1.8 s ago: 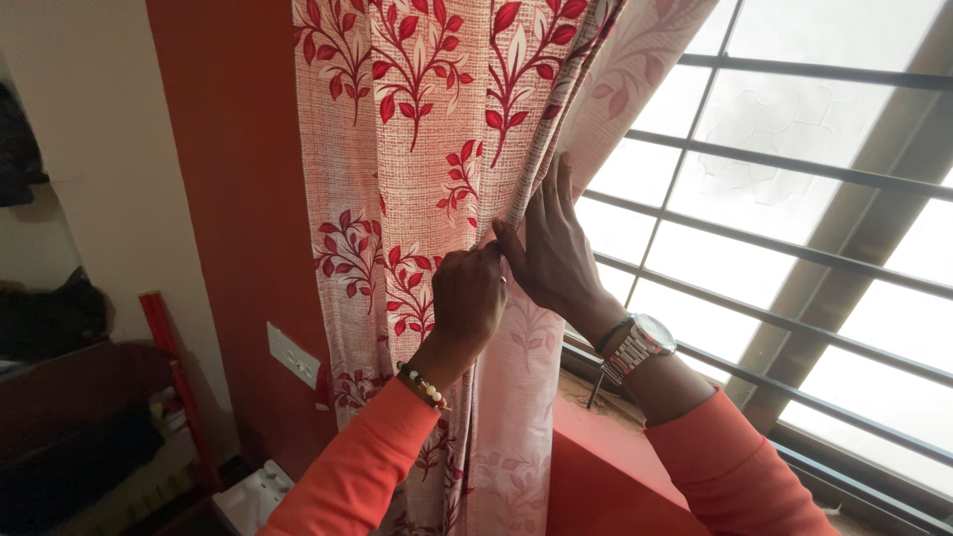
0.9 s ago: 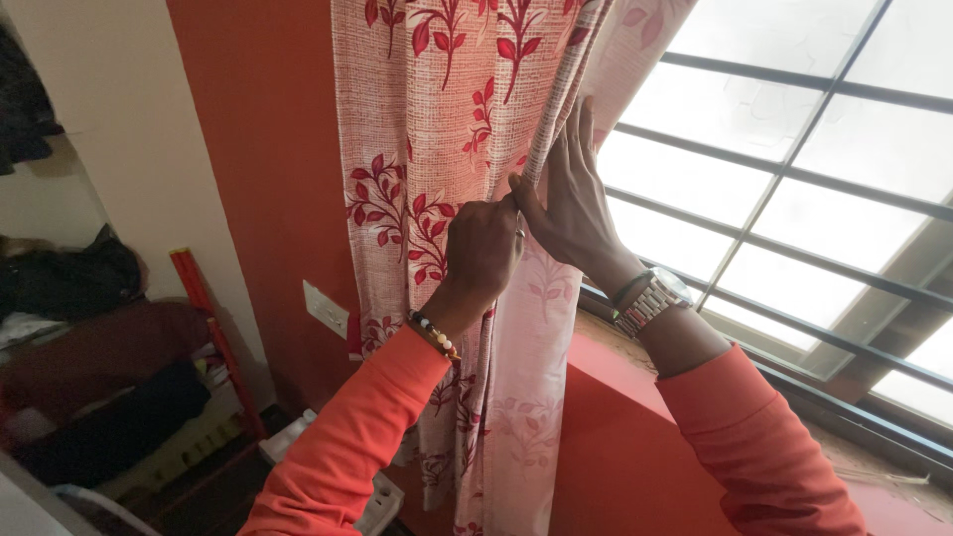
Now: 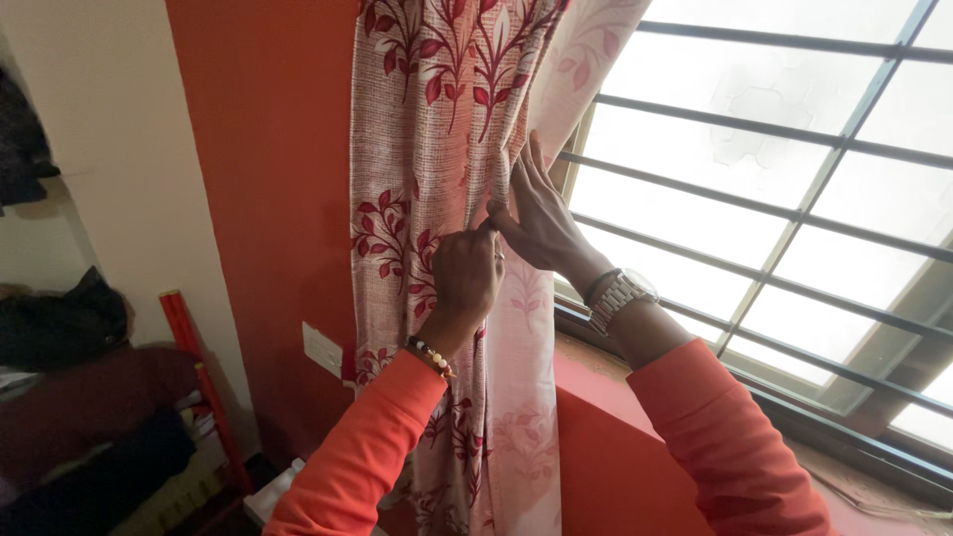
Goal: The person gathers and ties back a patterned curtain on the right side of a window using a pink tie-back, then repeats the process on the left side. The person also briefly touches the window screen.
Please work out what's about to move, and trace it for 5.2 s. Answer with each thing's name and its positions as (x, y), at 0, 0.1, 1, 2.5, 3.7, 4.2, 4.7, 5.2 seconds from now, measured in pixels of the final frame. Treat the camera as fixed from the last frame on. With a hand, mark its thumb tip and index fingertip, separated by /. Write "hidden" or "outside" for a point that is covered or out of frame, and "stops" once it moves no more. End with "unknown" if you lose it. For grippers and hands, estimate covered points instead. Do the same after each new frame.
red leaf-patterned curtain: (465, 208) (459, 209) (450, 203) (470, 201) (486, 243) (486, 240) (487, 209) (491, 231)
left hand: (497, 244)/(493, 224) (494, 242)/(489, 224) (486, 232)/(480, 232) (439, 223)/(447, 194) (487, 264)/(474, 225) (465, 282)/(462, 244) (465, 280)/(474, 242) (471, 272)/(474, 255)
right hand: (490, 204)/(504, 136) (487, 204)/(500, 133) (480, 208)/(485, 133) (477, 185)/(469, 126) (488, 232)/(529, 183) (502, 134)/(539, 66) unknown

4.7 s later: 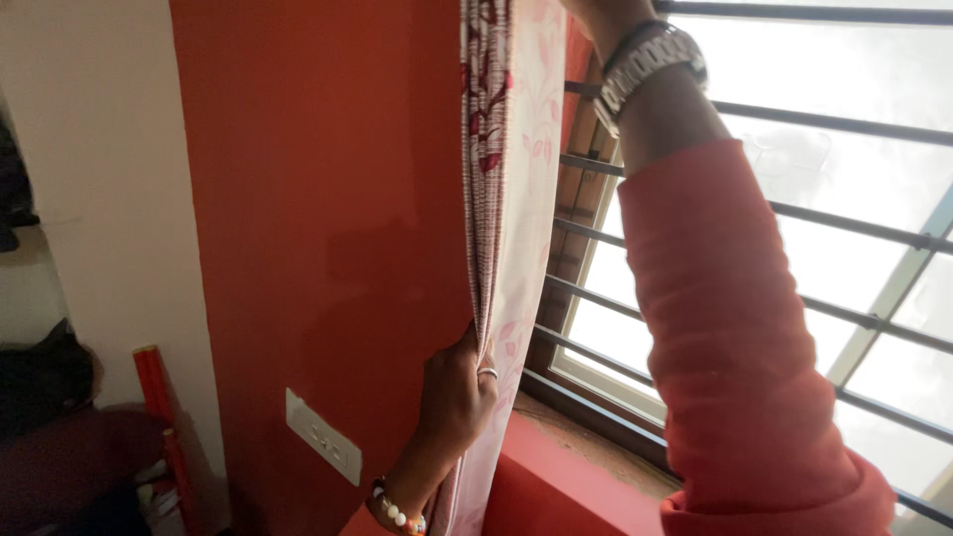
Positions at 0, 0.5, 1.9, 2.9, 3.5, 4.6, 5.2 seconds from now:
red leaf-patterned curtain: (503, 283) (506, 304) (504, 407) (503, 410) (496, 405) (506, 400) (504, 411)
pink tie-back strap: hidden hidden (491, 532) (453, 495) (466, 529) outside outside
left hand: (476, 358)/(487, 317) (483, 348)/(487, 329) outside/(487, 497) (404, 463)/(411, 447) (456, 462)/(467, 438) (479, 495)/(482, 448) (509, 521)/(500, 438)

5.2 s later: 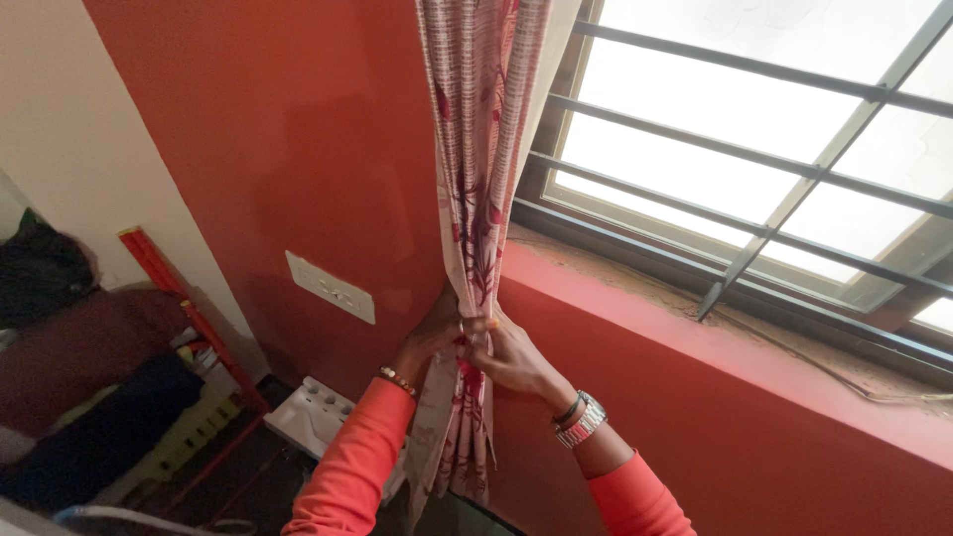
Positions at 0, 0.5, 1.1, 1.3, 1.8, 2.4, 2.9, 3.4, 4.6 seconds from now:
pink tie-back strap: (469, 372) (468, 357) (477, 357) (486, 335) (479, 338) (473, 341) (477, 347) (467, 353) (467, 352)
left hand: (488, 325)/(473, 259) (484, 311)/(477, 279) (474, 309)/(466, 265) (466, 314)/(464, 280) (423, 280)/(461, 282) (426, 274)/(460, 282) (439, 279)/(471, 288) (452, 278)/(482, 287) (469, 274)/(491, 276)
right hand: (471, 347)/(463, 314) (476, 380)/(481, 373) (489, 368)/(490, 367) (512, 327)/(513, 326) (494, 302)/(507, 292) (486, 308)/(491, 298) (491, 311)/(494, 312) (486, 319)/(487, 310) (492, 316)/(489, 302)

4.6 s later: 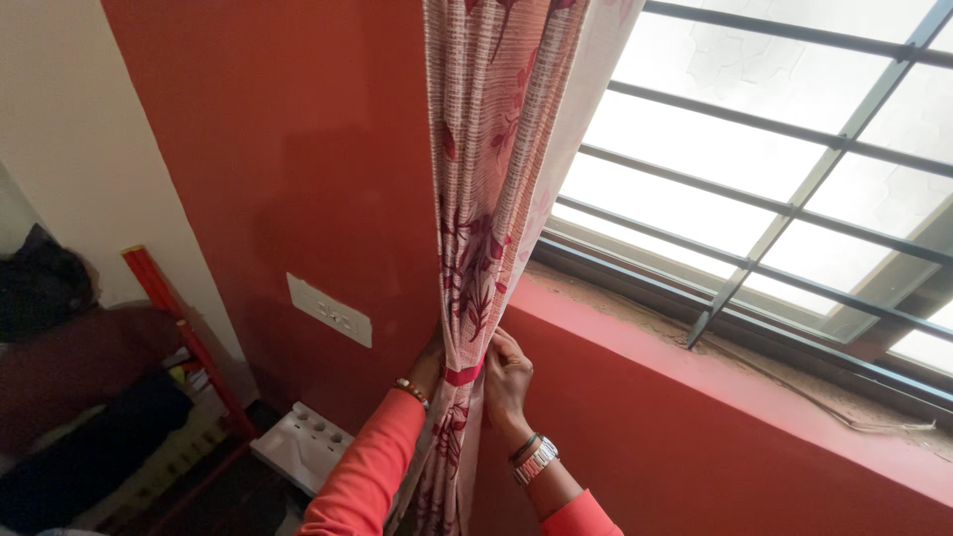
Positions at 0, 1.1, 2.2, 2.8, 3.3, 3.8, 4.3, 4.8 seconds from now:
red leaf-patterned curtain: (484, 246) (500, 229) (402, 83) stops
pink tie-back strap: (463, 374) (475, 364) (433, 328) stops
left hand: (467, 298)/(489, 301) (452, 315)/(469, 293) (475, 334)/(443, 292) (565, 319)/(554, 253) (602, 245)/(597, 181) (594, 166)/(601, 99) (556, 112)/(545, 49) (550, 64)/(537, 18)
right hand: (488, 341)/(485, 327) (509, 332)/(487, 317) (498, 370)/(512, 320) (551, 324)/(559, 279) (598, 239)/(598, 211) (598, 162)/(605, 126) (598, 110)/(609, 72) (599, 61)/(603, 30)

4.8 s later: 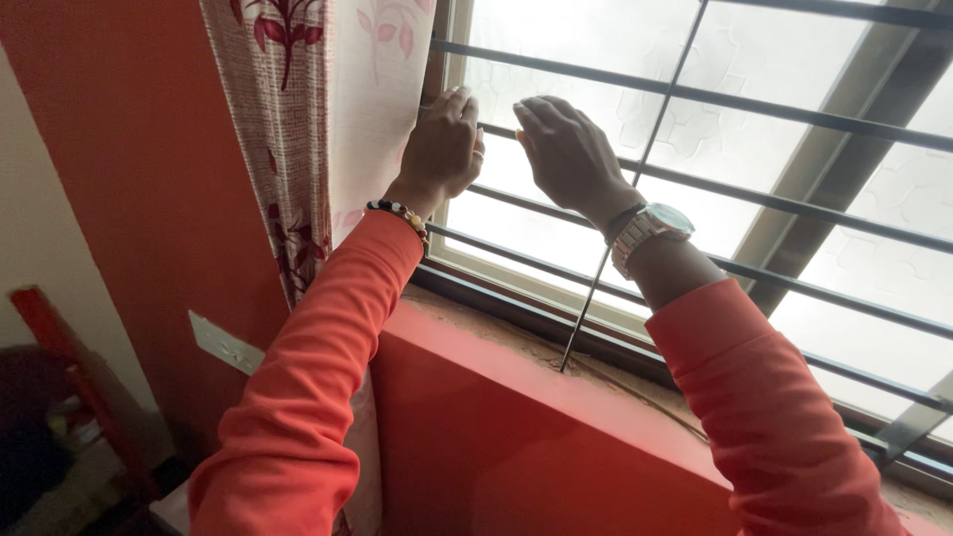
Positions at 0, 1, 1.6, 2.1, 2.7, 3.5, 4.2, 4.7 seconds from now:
sliding mesh window screen: (633, 164) (633, 164) (633, 164) (633, 164) (633, 164) (694, 123) (689, 116) (682, 114)
left hand: (481, 134)/(467, 95) (480, 104)/(465, 45) (480, 110)/(473, 34) (480, 108)/(468, 36) (483, 107)/(470, 47) (483, 107)/(471, 43) (484, 113)/(481, 45) (492, 109)/(488, 47)
right hand: (518, 133)/(520, 107) (504, 119)/(522, 80) (496, 131)/(538, 57) (499, 129)/(541, 52) (495, 147)/(530, 55) (496, 144)/(535, 51) (496, 145)/(532, 51) (492, 153)/(531, 57)

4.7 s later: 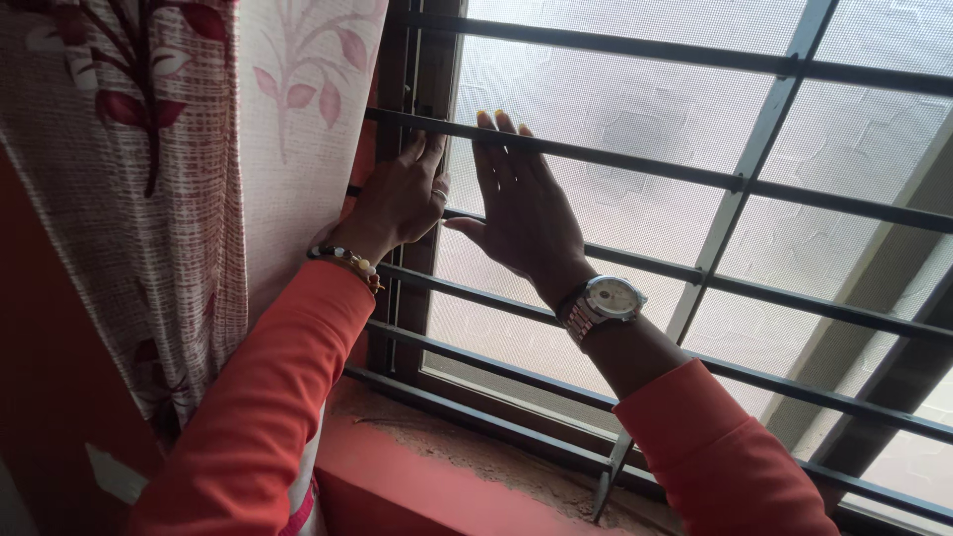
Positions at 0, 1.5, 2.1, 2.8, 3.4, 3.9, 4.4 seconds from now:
sliding mesh window screen: (663, 223) (672, 234) (691, 237) (688, 254) (700, 260) (709, 259) (721, 263)
left hand: (444, 178)/(437, 116) (460, 195)/(455, 131) (474, 206)/(467, 130) (474, 199)/(469, 140) stops
right hand: (444, 226)/(482, 128) (470, 258)/(515, 164) (471, 254)/(520, 164) (611, 254)/(632, 259) (656, 258)/(667, 195) (649, 259)/(676, 177) (654, 262)/(682, 182)

